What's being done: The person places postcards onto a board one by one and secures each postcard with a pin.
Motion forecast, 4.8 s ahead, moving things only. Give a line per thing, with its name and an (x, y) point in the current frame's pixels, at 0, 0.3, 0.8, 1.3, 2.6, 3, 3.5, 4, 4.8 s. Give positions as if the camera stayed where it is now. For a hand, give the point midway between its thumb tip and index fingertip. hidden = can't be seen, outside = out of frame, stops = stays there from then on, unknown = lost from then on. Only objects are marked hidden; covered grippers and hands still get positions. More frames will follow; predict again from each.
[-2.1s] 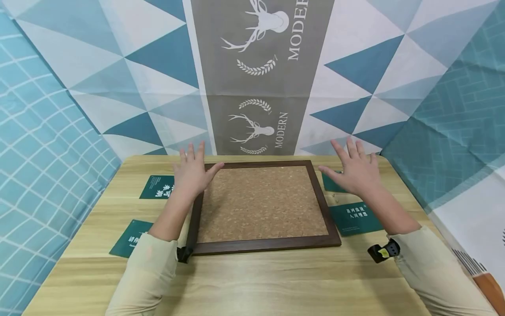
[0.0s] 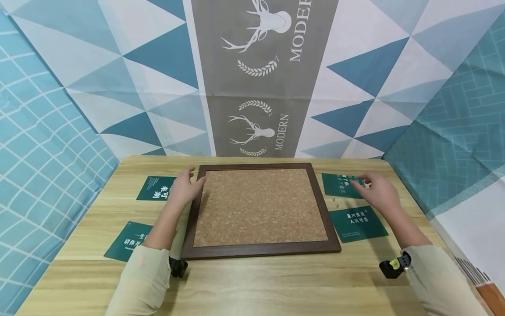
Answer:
left hand: (192, 172) (193, 175) (193, 178) (193, 180) (191, 188) stops
right hand: (354, 181) (356, 183) (359, 187) (362, 189) (363, 195) (360, 197) (359, 200) unknown

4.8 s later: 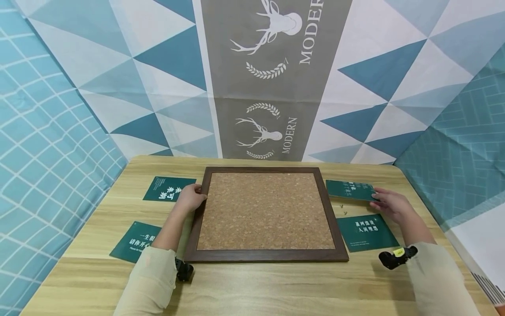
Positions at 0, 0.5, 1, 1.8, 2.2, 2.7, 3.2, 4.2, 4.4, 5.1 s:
green postcard with white text: (350, 190) (354, 190) (354, 186) (341, 184) (334, 185) (328, 185) (319, 184) (301, 184) (298, 185) (292, 184)
right hand: (373, 192) (375, 191) (376, 189) (362, 184) (355, 184) (348, 183) (339, 183) (321, 183) (318, 183) (312, 182)

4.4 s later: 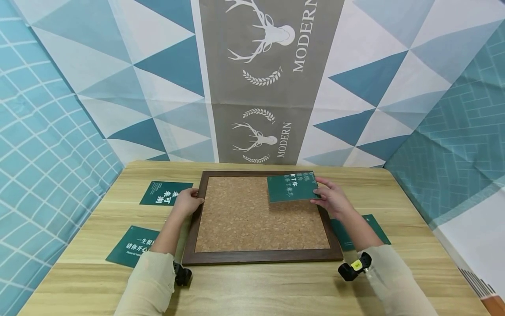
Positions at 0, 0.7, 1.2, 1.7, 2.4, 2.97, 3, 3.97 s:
green postcard with white text: (293, 187) (287, 186) (280, 186) (274, 186) (262, 187) (255, 187) (254, 187) (248, 188)
right hand: (312, 185) (306, 184) (299, 184) (292, 184) (280, 185) (272, 186) (272, 186) (264, 187)

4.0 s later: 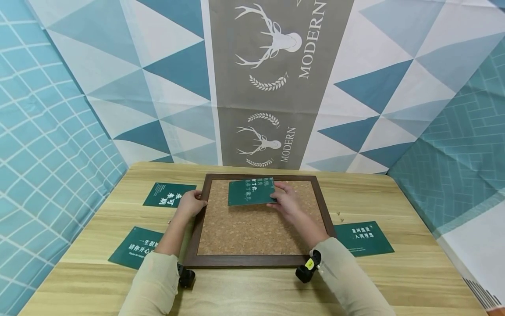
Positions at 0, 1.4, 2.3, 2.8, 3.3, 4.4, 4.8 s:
green postcard with white text: (252, 191) (242, 191) (239, 191) (237, 191) (235, 193) stops
right hand: (268, 191) (259, 191) (255, 190) (252, 190) (251, 192) stops

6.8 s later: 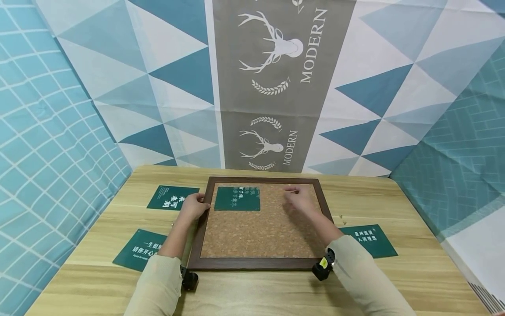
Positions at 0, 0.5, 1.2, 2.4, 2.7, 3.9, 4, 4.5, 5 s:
right hand: (282, 192) (290, 191) (306, 193) (330, 197) (335, 199) (342, 211) (342, 212) (341, 216) (340, 218)

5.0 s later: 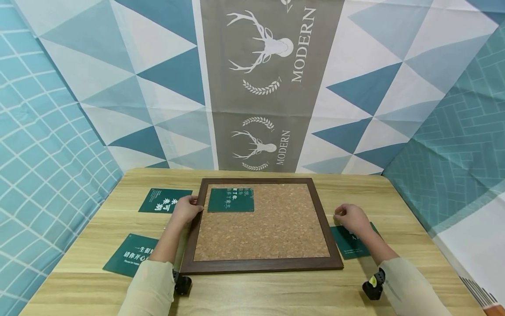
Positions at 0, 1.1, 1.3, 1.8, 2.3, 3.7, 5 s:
small metal push pin: (335, 216) (334, 216) (333, 214) (332, 210) (327, 208) (309, 206) (287, 207)
left hand: (193, 203) (193, 203) (193, 203) (193, 203) (194, 200) (209, 195) (225, 198)
right hand: (333, 217) (332, 217) (331, 215) (330, 210) (325, 208) (306, 206) (283, 209)

